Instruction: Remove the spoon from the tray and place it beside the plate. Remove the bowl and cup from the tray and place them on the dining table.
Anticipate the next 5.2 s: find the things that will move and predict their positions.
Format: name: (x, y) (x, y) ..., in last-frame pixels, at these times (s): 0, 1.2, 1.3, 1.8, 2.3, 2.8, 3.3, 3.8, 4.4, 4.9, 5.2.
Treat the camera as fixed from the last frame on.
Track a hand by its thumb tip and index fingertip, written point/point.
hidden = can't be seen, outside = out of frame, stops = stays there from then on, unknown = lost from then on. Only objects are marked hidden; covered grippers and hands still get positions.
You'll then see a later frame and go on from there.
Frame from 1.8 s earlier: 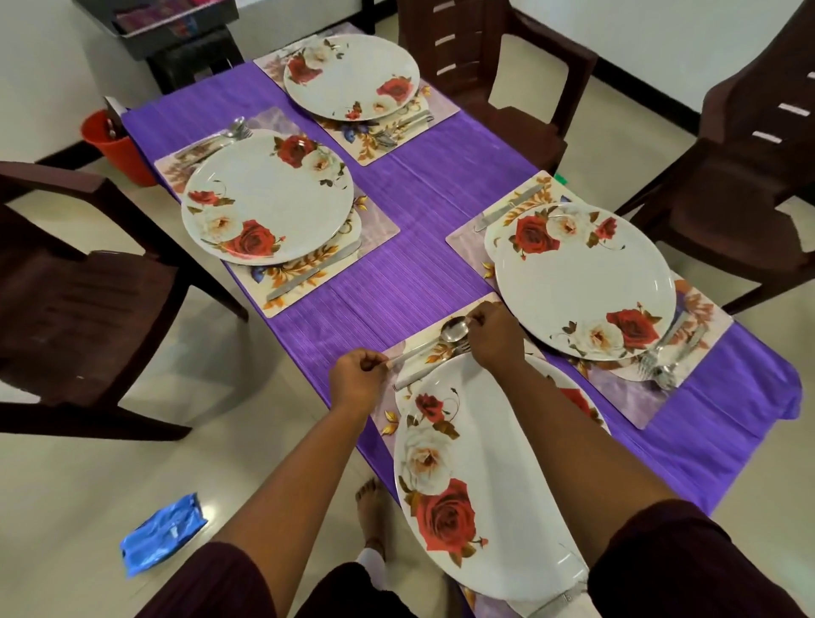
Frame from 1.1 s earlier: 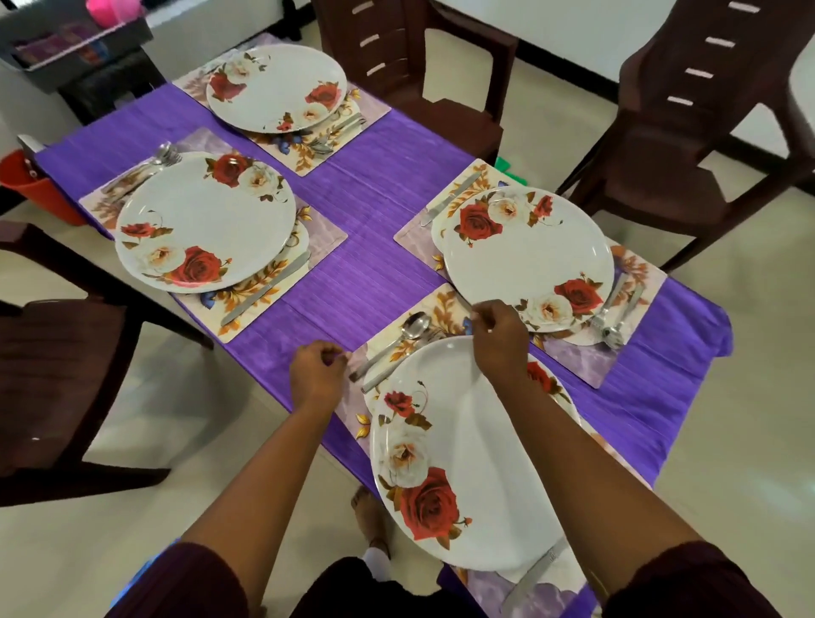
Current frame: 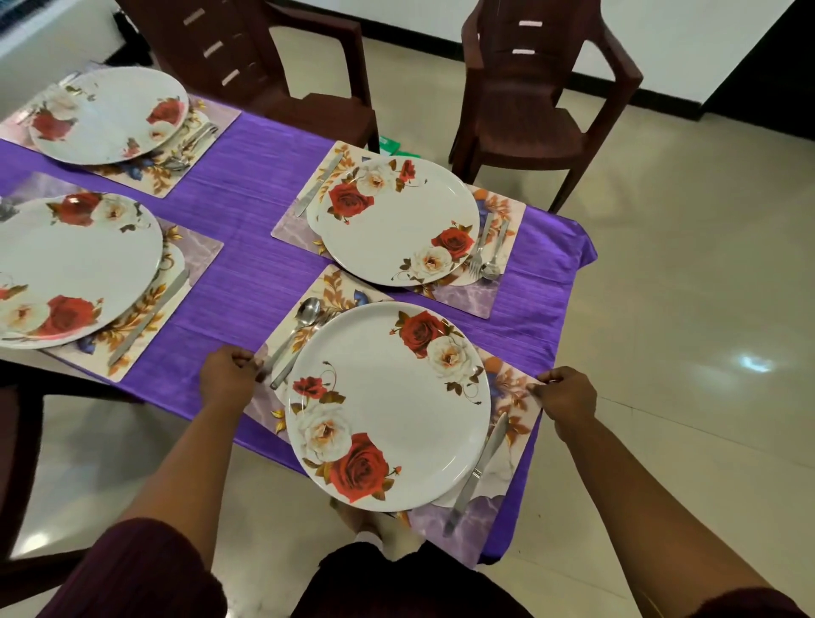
white floral plate: (387, 405) (384, 398) (385, 398) (383, 396) (386, 396) (388, 397) (375, 383) (375, 383) hidden hidden hidden
left hand: (253, 361)/(252, 361) (238, 380)/(232, 376) (239, 378)/(227, 370) (274, 422)/(275, 416) (288, 417)/(288, 403) (333, 423)/(279, 387) (279, 413)/(243, 379) outside outside outside outside
right hand: (529, 384)/(538, 380) (520, 351)/(523, 347) (524, 351)/(526, 346) (462, 356)/(476, 357) (464, 360)/(479, 364) (463, 359)/(483, 348) (321, 361)/(346, 325) (42, 408)/(45, 358) outside outside outside

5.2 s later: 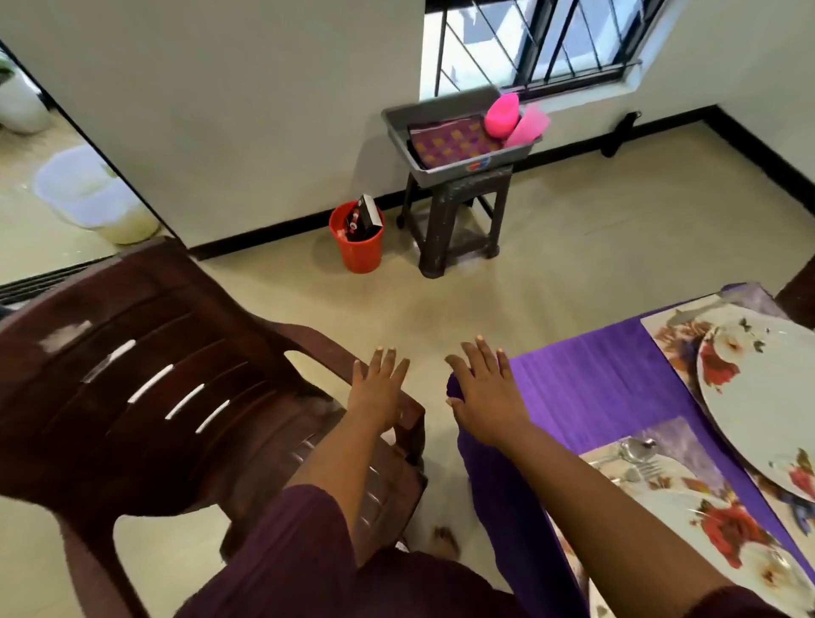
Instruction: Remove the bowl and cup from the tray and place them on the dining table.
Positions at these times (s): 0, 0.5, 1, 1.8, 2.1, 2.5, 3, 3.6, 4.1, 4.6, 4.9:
pink plastic bowl: (502, 115) (502, 115) (502, 115) (502, 115) (502, 115) (502, 115) (502, 115) (500, 114) (499, 121) (492, 113) (507, 78)
left hand: (398, 410)/(399, 353) (345, 372)/(359, 342) (350, 252)/(357, 233) (456, 164)/(458, 140) (446, 112)/(448, 94) (460, 93)/(458, 79) (483, 77)/(471, 82) (497, 104)/(476, 115) (491, 115)/(491, 113) (485, 109)/(484, 107) (502, 62)/(499, 71)
right hand: (451, 388)/(450, 349) (419, 337)/(422, 305) (416, 271)/(419, 240) (497, 165)/(511, 145) (485, 120)/(500, 107) (500, 100)/(513, 89) (518, 76)/(524, 74) (512, 102)/(516, 102) (520, 105)/(514, 107) (508, 95)/(505, 93) (525, 65)/(516, 61)

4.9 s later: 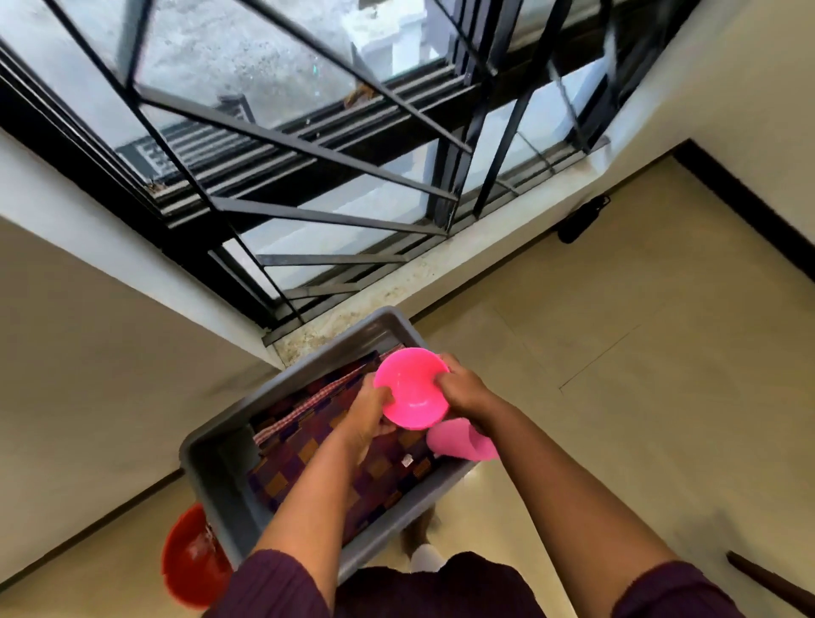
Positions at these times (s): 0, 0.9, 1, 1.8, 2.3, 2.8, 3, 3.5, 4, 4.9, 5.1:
pink plastic bowl: (413, 387) outside outside outside outside outside outside outside outside outside outside
left hand: (395, 396)/(394, 374) outside outside outside unknown
right hand: (445, 381)/(425, 365) outside outside outside unknown

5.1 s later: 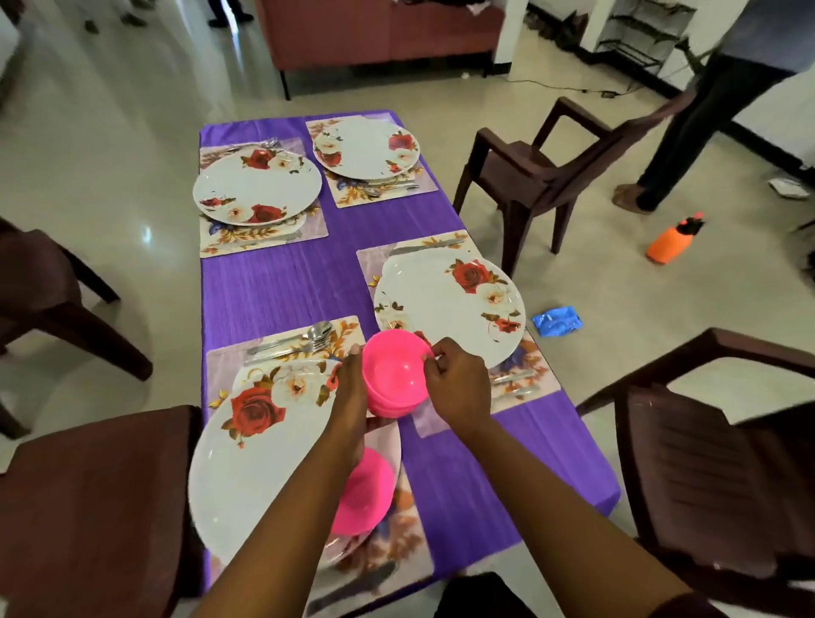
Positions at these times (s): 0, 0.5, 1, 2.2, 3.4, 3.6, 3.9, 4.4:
pink plastic bowl: (399, 368) (417, 335) (489, 348) (719, 299) (509, 173) (466, 195) (426, 211) (412, 258)
pink plastic bowl: hidden (400, 363) (474, 374) (699, 320) (503, 199) (462, 218) (439, 239) (482, 303)
left hand: (356, 346)/(373, 357) (396, 351)/(382, 332) (466, 345)/(466, 338) (697, 296)/(689, 289) (484, 189)/(478, 179) (450, 209)/(439, 201) (433, 237)/(414, 233) (509, 293)/(496, 317)
right hand: (430, 351)/(434, 352) (433, 320)/(435, 322) (515, 348)/(513, 344) (744, 294)/(738, 289) (506, 170)/(505, 169) (459, 191)/(461, 189) (416, 206)/(419, 204) (401, 249)/(400, 246)

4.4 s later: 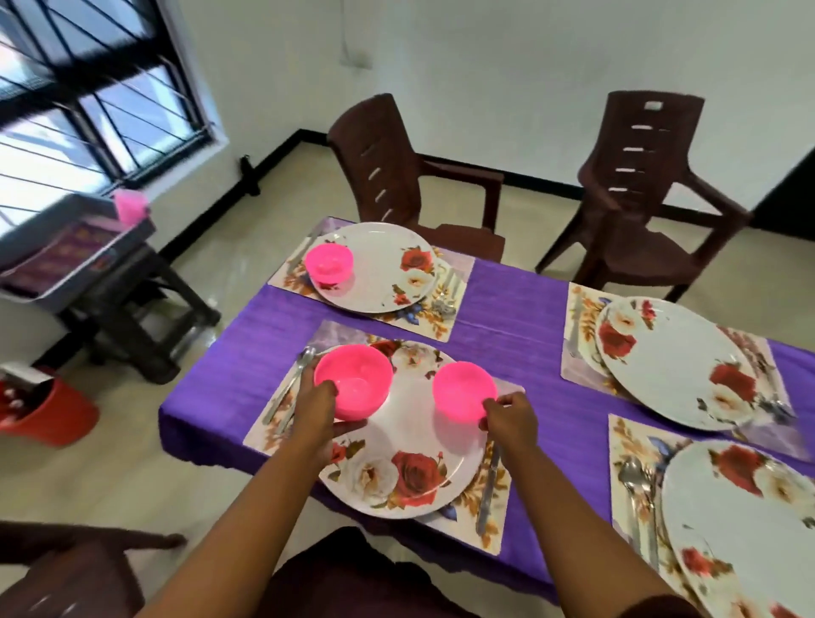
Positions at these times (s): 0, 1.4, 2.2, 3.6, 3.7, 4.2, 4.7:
pink plastic bowl: (353, 380) (421, 409) (619, 472) outside stops
pink plastic bowl: hidden hidden (589, 467) (708, 484) (723, 495) outside outside
left hand: (334, 394)/(325, 356) (412, 410)/(402, 378) (602, 446)/(612, 431) (696, 502)/(692, 446) (703, 512)/(708, 454) outside outside
right hand: (487, 401)/(493, 404) (460, 390)/(463, 406) (668, 490)/(674, 496) outside outside outside outside

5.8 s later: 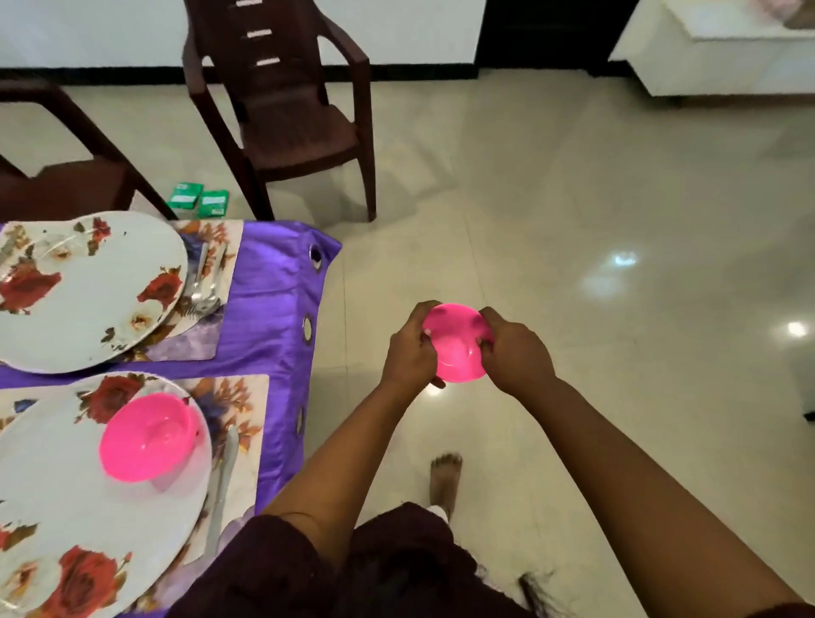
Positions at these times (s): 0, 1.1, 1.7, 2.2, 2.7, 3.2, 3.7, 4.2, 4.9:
pink plastic bowl: (457, 343) (348, 111) (160, 77) outside outside outside outside outside outside
left hand: (423, 328)/(444, 294) (330, 124)/(318, 98) (149, 93)/(126, 76) outside outside (19, 327)/(16, 330) (19, 325)/(15, 321) (9, 323)/(24, 327) outside
right hand: (492, 326)/(487, 308) (352, 98)/(337, 92) (162, 72)/(146, 72) outside outside outside outside outside outside

